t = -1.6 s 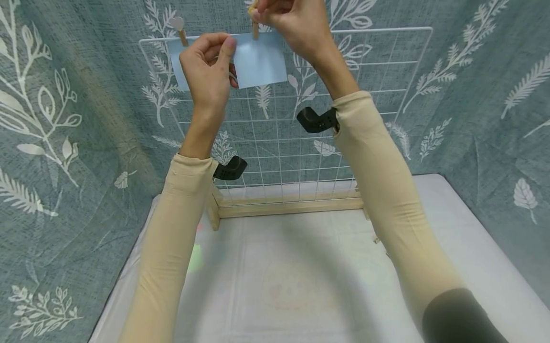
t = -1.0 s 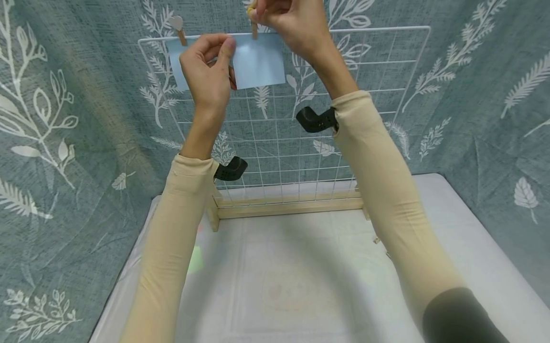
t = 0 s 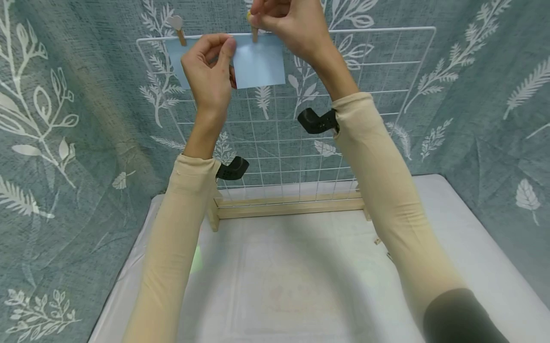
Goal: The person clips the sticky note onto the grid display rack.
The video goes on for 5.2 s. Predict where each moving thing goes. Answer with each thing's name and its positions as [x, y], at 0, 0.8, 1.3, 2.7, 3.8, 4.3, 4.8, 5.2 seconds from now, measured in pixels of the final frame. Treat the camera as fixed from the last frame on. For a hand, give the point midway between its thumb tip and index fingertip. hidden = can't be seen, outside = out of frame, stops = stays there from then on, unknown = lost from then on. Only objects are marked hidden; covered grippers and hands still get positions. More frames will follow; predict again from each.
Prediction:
left hand: [227, 44] [221, 51] [228, 75] [222, 131] [206, 172] [193, 189] [185, 212] [182, 228]
right hand: [241, 20] [267, 6] [269, 60] [309, 128] [344, 169] [354, 189] [364, 209] [371, 222]

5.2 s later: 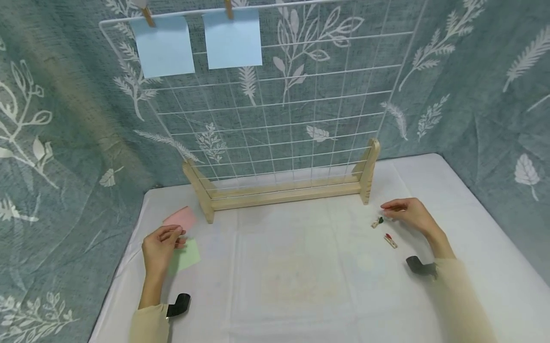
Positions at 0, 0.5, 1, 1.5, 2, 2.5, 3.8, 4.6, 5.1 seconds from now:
green sticky note: [187, 255] [182, 255] [180, 255] [179, 257] [177, 256] [178, 261] [196, 244] [215, 234] [225, 225]
dark green heart clothespin: [377, 222] [377, 222] [377, 223] [383, 214] [391, 212] [390, 212] [393, 199] [377, 194] [363, 191]
left hand: [173, 225] [167, 245] [166, 252] [164, 252] [162, 246] [162, 244] [172, 234] [192, 225] [202, 213]
right hand: [368, 208] [366, 215] [367, 218] [371, 212] [377, 208] [376, 211] [375, 193] [360, 189] [347, 185]

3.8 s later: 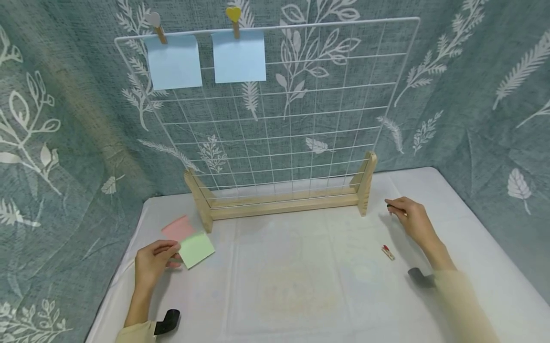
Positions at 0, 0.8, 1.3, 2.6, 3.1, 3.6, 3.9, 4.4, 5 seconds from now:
green sticky note: [196, 250] [215, 240] [225, 230] [257, 201] [265, 192] [281, 176] [289, 165] [298, 150] [300, 131]
dark green heart clothespin: [389, 209] [374, 203] [360, 200] [333, 176] [333, 164] [330, 150] [328, 140] [331, 115] [338, 78]
left hand: [171, 240] [192, 231] [201, 220] [233, 192] [241, 183] [255, 167] [263, 156] [270, 141] [272, 120]
right hand: [372, 203] [358, 198] [345, 195] [318, 172] [317, 161] [316, 146] [313, 135] [317, 110] [325, 74]

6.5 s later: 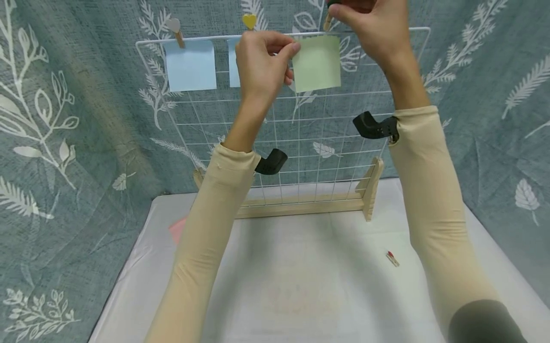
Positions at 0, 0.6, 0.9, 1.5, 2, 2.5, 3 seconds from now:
dark green heart clothespin: [328, 18] [326, 23] [322, 24] stops
left hand: [288, 47] [282, 47] [284, 47] [286, 44] [288, 44] [287, 42] [289, 64]
right hand: [320, 3] [317, 7] [312, 9] [307, 9] [308, 15] [308, 15] [319, 34]

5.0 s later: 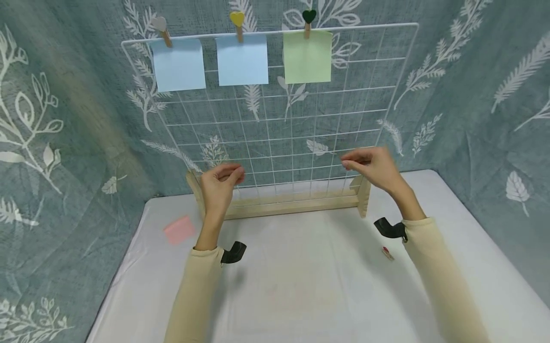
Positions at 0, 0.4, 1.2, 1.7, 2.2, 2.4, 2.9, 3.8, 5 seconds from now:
pink sticky note: [180, 231] [180, 231] [180, 231] [180, 231] [188, 234] [189, 235] [194, 235] [216, 236] [267, 214]
red heart clothespin: [388, 253] [388, 253] [388, 253] [388, 253] [384, 254] [383, 249] [384, 234] [384, 219] [374, 195]
left hand: [233, 166] [218, 185] [177, 225] [158, 232] [165, 236] [166, 236] [171, 232] [191, 230] [243, 203]
right hand: [329, 162] [338, 182] [359, 226] [367, 242] [365, 249] [366, 246] [367, 231] [367, 213] [357, 187]

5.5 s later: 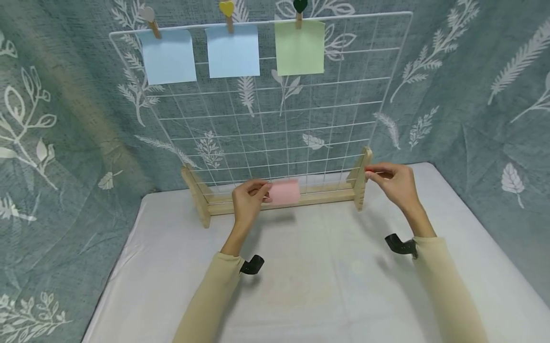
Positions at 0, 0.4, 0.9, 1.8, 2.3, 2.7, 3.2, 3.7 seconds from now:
pink sticky note: [284, 192] [304, 178] [330, 156] [354, 93] [360, 67] [362, 53] stops
red heart clothespin: [367, 174] [366, 161] [369, 145] [387, 102] [407, 47] [391, 4] [375, 11] [374, 12]
left hand: [261, 183] [280, 168] [304, 145] [323, 80] [329, 50] [331, 38] stops
right hand: [352, 170] [351, 156] [354, 138] [372, 94] [393, 41] outside outside outside

